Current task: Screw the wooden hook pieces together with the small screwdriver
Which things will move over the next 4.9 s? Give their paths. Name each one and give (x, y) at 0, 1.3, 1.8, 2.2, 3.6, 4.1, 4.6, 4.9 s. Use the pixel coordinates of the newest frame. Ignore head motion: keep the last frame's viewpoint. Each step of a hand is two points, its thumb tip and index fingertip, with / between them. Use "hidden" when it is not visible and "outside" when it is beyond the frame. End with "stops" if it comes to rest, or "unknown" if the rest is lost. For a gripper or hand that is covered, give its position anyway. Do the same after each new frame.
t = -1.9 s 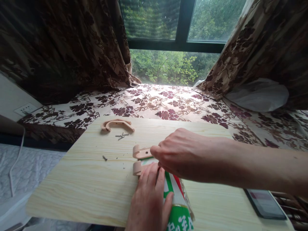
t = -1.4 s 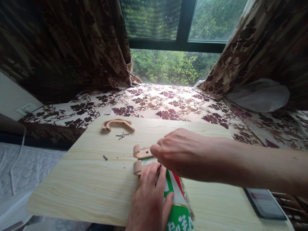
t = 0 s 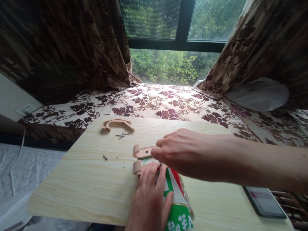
small black-handled screwdriver: (161, 164) (161, 161) (161, 163) (159, 168) (178, 141) (173, 147) (169, 151) (166, 151)
left hand: (164, 190)/(165, 166) (163, 190)/(165, 167) (164, 190)/(165, 166) (166, 201)/(164, 177) unknown
right hand: (168, 159)/(166, 165) (167, 158)/(167, 162) (164, 158)/(164, 163) (155, 150)/(159, 153) (169, 146)/(174, 146) (164, 152)/(170, 153) (167, 156)/(170, 157) (166, 156)/(165, 157)

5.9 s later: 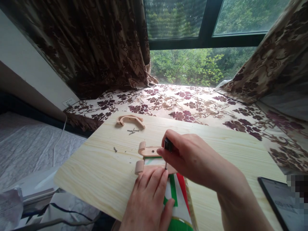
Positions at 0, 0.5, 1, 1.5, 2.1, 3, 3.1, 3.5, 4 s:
small black-handled screwdriver: (168, 148) (165, 152) (163, 155) (164, 165) (163, 167) stops
right hand: (163, 151)/(169, 154) (164, 156)/(164, 156) (163, 156)/(164, 160) (166, 157)/(169, 162) (166, 157)/(173, 166) (170, 157)/(171, 165) (169, 157)/(171, 164) (170, 157)/(169, 164) (165, 152)/(165, 158)

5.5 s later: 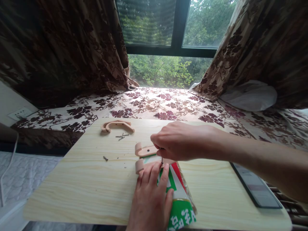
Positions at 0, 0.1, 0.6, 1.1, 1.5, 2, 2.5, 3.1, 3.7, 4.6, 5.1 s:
small black-handled screwdriver: (161, 153) (161, 152) (162, 158) (163, 159) (162, 161) (163, 160) (163, 160) (163, 160) (164, 156) stops
right hand: (163, 150)/(166, 151) (163, 149)/(166, 150) (165, 150)/(169, 156) (167, 150)/(171, 157) (167, 152)/(166, 158) (167, 149)/(169, 155) unknown

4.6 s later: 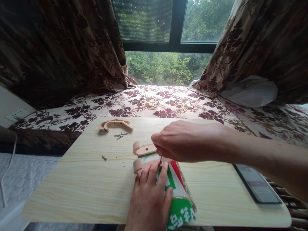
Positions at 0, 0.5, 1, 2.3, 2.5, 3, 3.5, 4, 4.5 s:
right hand: (163, 150)/(170, 153) (163, 149)/(168, 153) (163, 149)/(165, 154) (164, 152)/(166, 159) (160, 150)/(164, 155) (162, 150)/(170, 156) stops

